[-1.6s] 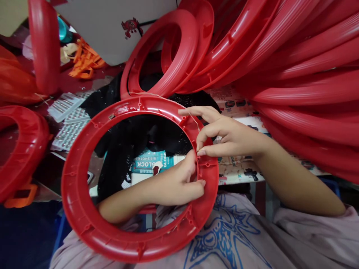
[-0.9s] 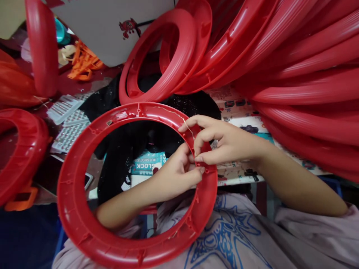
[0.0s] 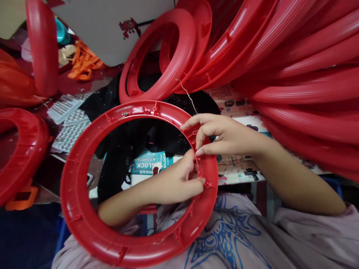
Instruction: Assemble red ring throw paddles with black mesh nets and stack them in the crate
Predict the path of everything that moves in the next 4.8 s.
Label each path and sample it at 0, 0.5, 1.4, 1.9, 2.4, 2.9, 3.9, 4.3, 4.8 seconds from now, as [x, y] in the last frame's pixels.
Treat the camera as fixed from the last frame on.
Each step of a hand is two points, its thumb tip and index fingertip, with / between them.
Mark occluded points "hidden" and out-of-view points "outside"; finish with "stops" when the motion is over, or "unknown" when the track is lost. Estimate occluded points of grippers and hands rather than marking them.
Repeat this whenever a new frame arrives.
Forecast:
red plastic ring half: [139, 184] [136, 184] [152, 162] [145, 164] [138, 166] [138, 179] [137, 183] [143, 183] [134, 184]
thin light wire: [195, 112] [194, 112] [188, 100] [189, 109] [190, 116] [191, 123] [191, 131] [200, 126] hidden
left hand: [208, 185]/[209, 162] [208, 161]/[202, 146] unknown
right hand: [197, 152]/[198, 153] [197, 153]/[197, 155] [191, 157]/[195, 154] unknown

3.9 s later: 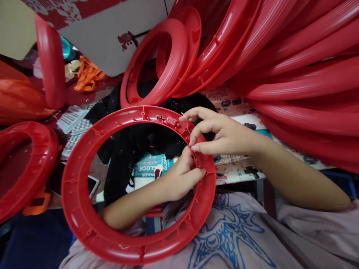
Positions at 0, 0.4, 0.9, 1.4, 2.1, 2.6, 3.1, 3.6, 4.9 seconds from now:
red plastic ring half: [139, 185] [144, 184] [136, 186] [139, 180] [139, 185] [137, 183] [146, 190] [142, 187] [134, 185]
thin light wire: [188, 133] [197, 128] hidden hidden hidden hidden hidden hidden hidden
left hand: [204, 169]/[204, 150] [210, 176]/[209, 151] [201, 164]/[201, 144] [204, 179]/[211, 154] [209, 167]/[204, 151] [201, 173]/[204, 147] [207, 181]/[208, 153] [205, 177]/[206, 151] [200, 174]/[202, 151]

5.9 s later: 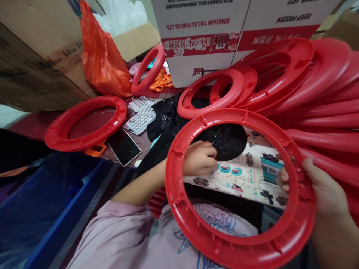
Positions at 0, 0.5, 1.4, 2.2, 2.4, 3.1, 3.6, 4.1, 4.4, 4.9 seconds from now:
red plastic ring half: [221, 174] [248, 183] [244, 180] [234, 180] [233, 181] [228, 175] [228, 177] [228, 178] stops
black mesh net with Throw Ball logo: hidden [162, 158] [221, 230] [220, 171] [222, 162] [220, 162] [221, 164] [222, 164] stops
left hand: [216, 166]/[212, 165] [169, 157]/[165, 155] unknown

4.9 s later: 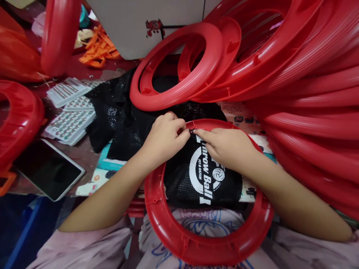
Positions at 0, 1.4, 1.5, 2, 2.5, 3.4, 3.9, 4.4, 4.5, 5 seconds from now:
red plastic ring half: [209, 192] [214, 189] [214, 189] [215, 189] [213, 188] [213, 189] [217, 191] [216, 194] [216, 199] [219, 195]
black mesh net with Throw Ball logo: [203, 170] [209, 170] [208, 170] [209, 169] [209, 167] [210, 167] [210, 169] [205, 168] stops
left hand: [186, 130]/[183, 136] [196, 142]/[203, 131] [196, 142]/[203, 132] [196, 144]/[201, 131] [196, 147]/[208, 131] [197, 146]/[210, 131] [201, 145]/[209, 134] [180, 141]/[194, 133] [180, 147]/[191, 137] [209, 131]/[216, 133]
right hand: [207, 140]/[194, 131] [218, 136]/[206, 133] [218, 136]/[207, 133] [221, 136]/[209, 134] [230, 132]/[215, 130] [230, 133]/[219, 133] [229, 144]/[220, 146] [224, 147]/[219, 150] [221, 148]/[216, 149] [222, 143]/[217, 146]

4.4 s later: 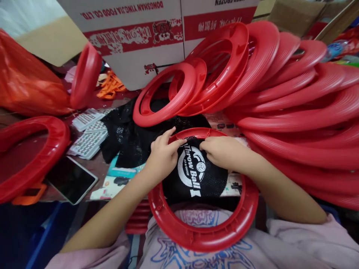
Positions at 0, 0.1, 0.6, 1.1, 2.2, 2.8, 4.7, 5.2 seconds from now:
red plastic ring half: [203, 189] [204, 193] [202, 188] [196, 185] [193, 183] [199, 177] [199, 168] [199, 171]
left hand: [173, 148]/[184, 141] [173, 153]/[182, 144] [193, 138]/[200, 139] [192, 138]/[193, 142] [187, 139]/[188, 138] [185, 136]/[183, 134] [187, 138]/[186, 142] [189, 138]/[189, 141]
right hand: [207, 149]/[205, 153] [205, 151]/[202, 153] [205, 146]/[203, 150] [205, 143]/[200, 145] [208, 159]/[213, 164] [198, 147]/[202, 148] unknown

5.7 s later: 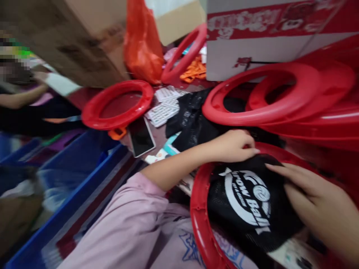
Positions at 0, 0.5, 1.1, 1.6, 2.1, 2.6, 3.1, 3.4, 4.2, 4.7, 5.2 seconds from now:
red plastic ring half: [264, 220] [266, 223] [260, 220] [257, 221] [264, 221] [263, 220] [258, 220] [257, 220] [263, 218] [259, 220] [256, 225]
black mesh net with Throw Ball logo: [252, 200] [253, 198] [253, 195] [251, 194] [257, 194] [260, 194] [257, 192] [256, 192] [263, 196] [260, 196] [255, 196]
left hand: [261, 152]/[255, 156] [258, 156]/[256, 156] [257, 149]/[254, 153] [253, 148]/[251, 151] [264, 149]/[268, 147] [266, 156]/[274, 160] [265, 155]/[271, 155] [263, 155]/[269, 154] [257, 161]/[281, 155] [256, 161]/[278, 155] [261, 162]/[272, 159]
right hand: [282, 180]/[264, 170] [283, 179]/[260, 165] [280, 171]/[259, 154] [275, 170]/[257, 153] [288, 169]/[270, 161] [294, 166]/[277, 154] [292, 164]/[276, 154] [289, 166]/[274, 158] [304, 166]/[289, 164] [305, 171]/[288, 167] [295, 176]/[283, 166]

